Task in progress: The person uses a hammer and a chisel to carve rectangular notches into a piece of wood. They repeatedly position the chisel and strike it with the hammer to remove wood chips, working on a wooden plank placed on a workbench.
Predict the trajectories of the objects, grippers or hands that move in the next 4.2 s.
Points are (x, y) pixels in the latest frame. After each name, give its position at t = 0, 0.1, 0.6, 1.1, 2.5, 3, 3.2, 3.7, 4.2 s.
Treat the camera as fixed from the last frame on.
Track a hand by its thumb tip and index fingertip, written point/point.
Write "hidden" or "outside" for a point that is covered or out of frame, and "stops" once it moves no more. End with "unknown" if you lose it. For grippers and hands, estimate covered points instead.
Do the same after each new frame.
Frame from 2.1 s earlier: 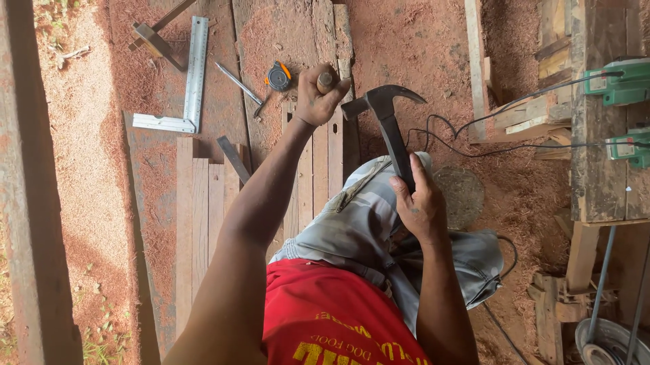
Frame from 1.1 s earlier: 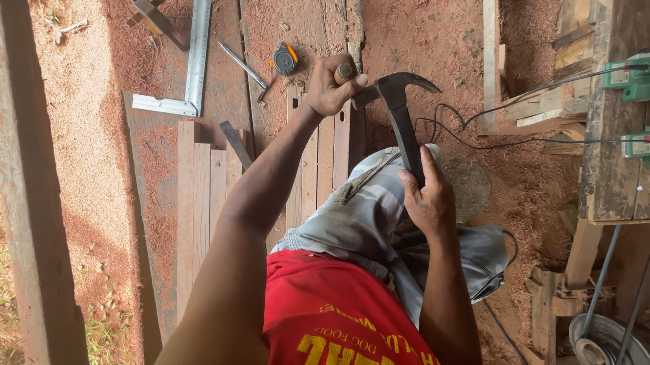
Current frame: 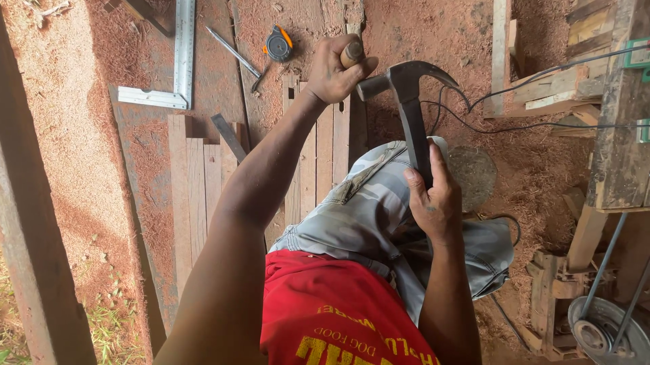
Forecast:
black claw hammer: (415, 137) (418, 136) (442, 133) (438, 133) (461, 110) (367, 128) (583, 130) (373, 128) (433, 143)
narrow chisel with dark wooden handle: (349, 59) (352, 59) (367, 70) (345, 68) (337, 78) (326, 85) (335, 76) (322, 75) (330, 48)
left hand: (372, 62)/(352, 66) (375, 61)/(357, 64) (387, 75)/(370, 74) (367, 74)/(347, 72) (356, 80)/(334, 86) (354, 77)/(347, 75) (357, 84)/(336, 87) (337, 94)/(328, 88) (351, 3)/(345, 20)
right hand: (408, 168)/(430, 141) (410, 169)/(432, 142) (426, 165)/(448, 138) (424, 167)/(449, 141) (446, 170)/(489, 125) (368, 181)/(380, 145) (527, 188)/(559, 137) (374, 170)/(395, 129) (423, 165)/(445, 140)

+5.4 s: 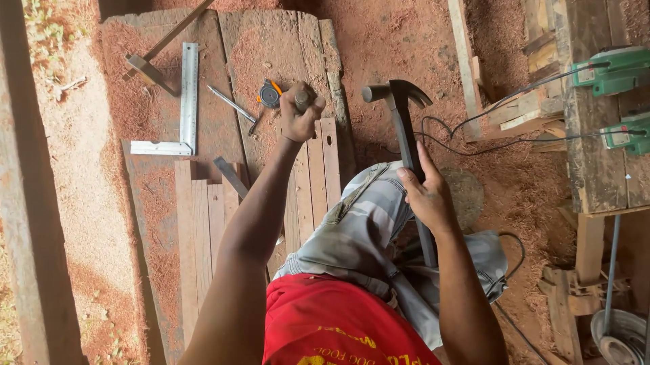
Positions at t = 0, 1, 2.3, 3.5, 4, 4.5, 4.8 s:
black claw hammer: (409, 152) (414, 152) (420, 147) (424, 144) (427, 143) (426, 137) (428, 137)
narrow chisel with dark wooden handle: (303, 102) (316, 113) (307, 82) hidden (313, 155) (325, 152) (328, 151)
left hand: (323, 97)/(312, 106) (334, 113)/(317, 116) (321, 64)/(322, 71) unknown
right hand: (397, 170)/(419, 140) (403, 168)/(420, 141) (412, 166)/(425, 138) (415, 160)/(425, 134) (418, 160)/(431, 134) (418, 153)/(429, 131) (420, 153)/(429, 132)

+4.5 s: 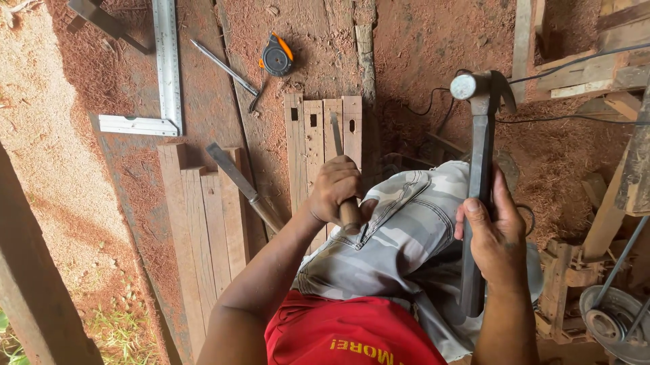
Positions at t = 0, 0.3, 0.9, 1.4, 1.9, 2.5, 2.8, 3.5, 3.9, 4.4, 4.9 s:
black claw hammer: (481, 172) (483, 172) (488, 175) (488, 173) (490, 173) (474, 196) (380, 201) (375, 209) outside (421, 203) (375, 192)
narrow chisel with dark wooden handle: (343, 174) (347, 174) (330, 167) (353, 171) (353, 169) (338, 136) (327, 120) (335, 127) (338, 109) (332, 108) (318, 111)
left hand: (371, 200)/(355, 194) (378, 197)/(360, 192) (356, 186)/(339, 185) (382, 190)/(365, 191) (383, 187)/(366, 185) (366, 128)/(347, 134) (355, 113)/(339, 110) (360, 106)/(353, 104) (358, 106)/(341, 111) (355, 104)/(351, 96) (349, 91)/(338, 79)
right hand: (468, 198)/(484, 158) (471, 199)/(484, 161) (477, 200)/(490, 163) (476, 200)/(489, 162) (478, 199)/(491, 163) (438, 236)/(482, 199) (383, 240)/(405, 200) (376, 237)/(396, 201) outside (417, 235)/(450, 204) (380, 220)/(401, 177)

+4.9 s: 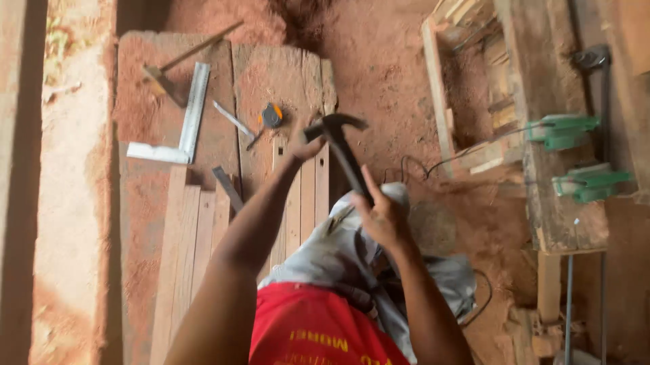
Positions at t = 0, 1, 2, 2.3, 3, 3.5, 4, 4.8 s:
black claw hammer: (351, 170) (398, 160) (435, 176) (433, 173) (436, 181) (415, 181) (471, 173) (364, 179)
narrow chisel with dark wooden handle: (310, 138) (315, 170) (347, 146) (348, 146) (346, 143) (343, 142) (328, 137) (329, 138)
left hand: (331, 124)/(325, 116) (321, 158)/(316, 164) (390, 149)/(382, 142) (392, 143)/(386, 136) (391, 139)/(381, 130) (387, 139)/(378, 130) (359, 127)/(351, 125) (353, 135)/(341, 128)
right hand: (356, 192)/(368, 159) (390, 186)/(410, 162) (426, 186)/(424, 182) (424, 186)/(423, 180) (422, 195)/(442, 177) (402, 205)/(424, 179) (429, 199)/(446, 172) (364, 209)/(381, 176)

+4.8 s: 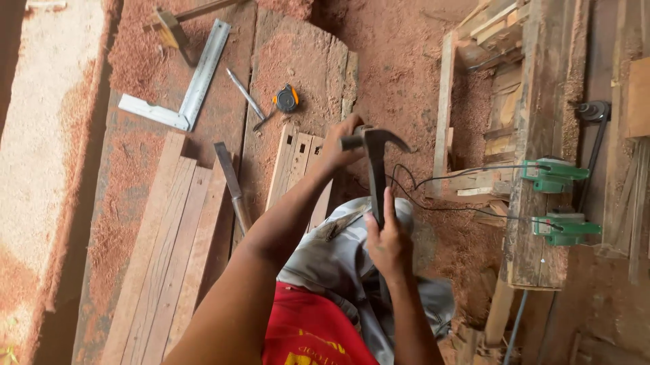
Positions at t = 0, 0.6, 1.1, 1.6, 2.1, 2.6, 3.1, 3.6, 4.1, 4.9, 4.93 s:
black claw hammer: (377, 188) (407, 189) (402, 188) stops
narrow chisel with dark wooden handle: (350, 137) (336, 130) (307, 122) (289, 120) (242, 155) (230, 140) stops
wide chisel with metal-ringed wooden handle: (236, 194) (236, 194) (236, 194) (236, 194) (236, 194) (232, 192) (284, 138) (352, 125) (350, 128) (351, 132) (351, 133)
left hand: (372, 139)/(361, 129) (362, 135)/(343, 137) (338, 115)/(321, 124) (303, 141)/(315, 141) (242, 191)/(262, 185) (229, 216)/(242, 210) (284, 145)/(285, 128) (362, 135)/(360, 122) (362, 136)/(354, 133) (359, 142)/(356, 136) (359, 142)/(355, 136)
right hand: (370, 217)/(395, 189) (397, 199)/(414, 180) (390, 200)/(408, 184) (393, 200)/(412, 182) (390, 203)/(411, 182) (393, 203)/(413, 182) (387, 204)/(407, 182) stops

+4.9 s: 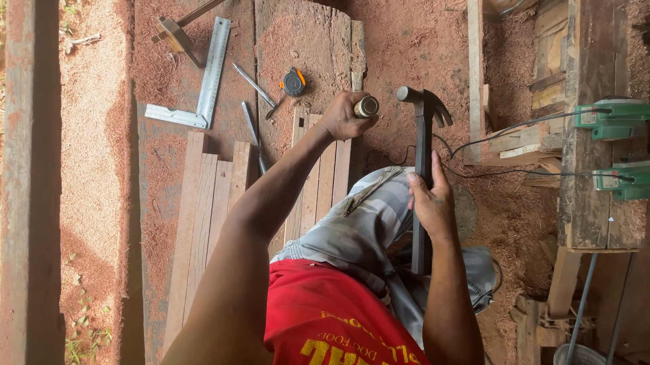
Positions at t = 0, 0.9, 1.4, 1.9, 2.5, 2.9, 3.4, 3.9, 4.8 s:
black claw hammer: (424, 162) (433, 161) (382, 176) (403, 183) (404, 181) (585, 210) (485, 154) (378, 161) (425, 163)
left hand: (374, 119)/(370, 113) (366, 115)/(365, 109) (366, 119)/(363, 107) (365, 120)/(361, 114) (365, 113)/(364, 110) (366, 120)/(363, 115) (363, 118)/(362, 114) (356, 120)/(355, 106) (376, 113)/(366, 106)
right hand: (409, 174)/(433, 149) (415, 185)/(448, 157) (378, 202)/(398, 170) (389, 203)/(413, 178) (391, 204)/(416, 180) (504, 214)/(585, 196) (455, 208)/(491, 174) (375, 199)/(394, 166) (414, 174)/(436, 152)

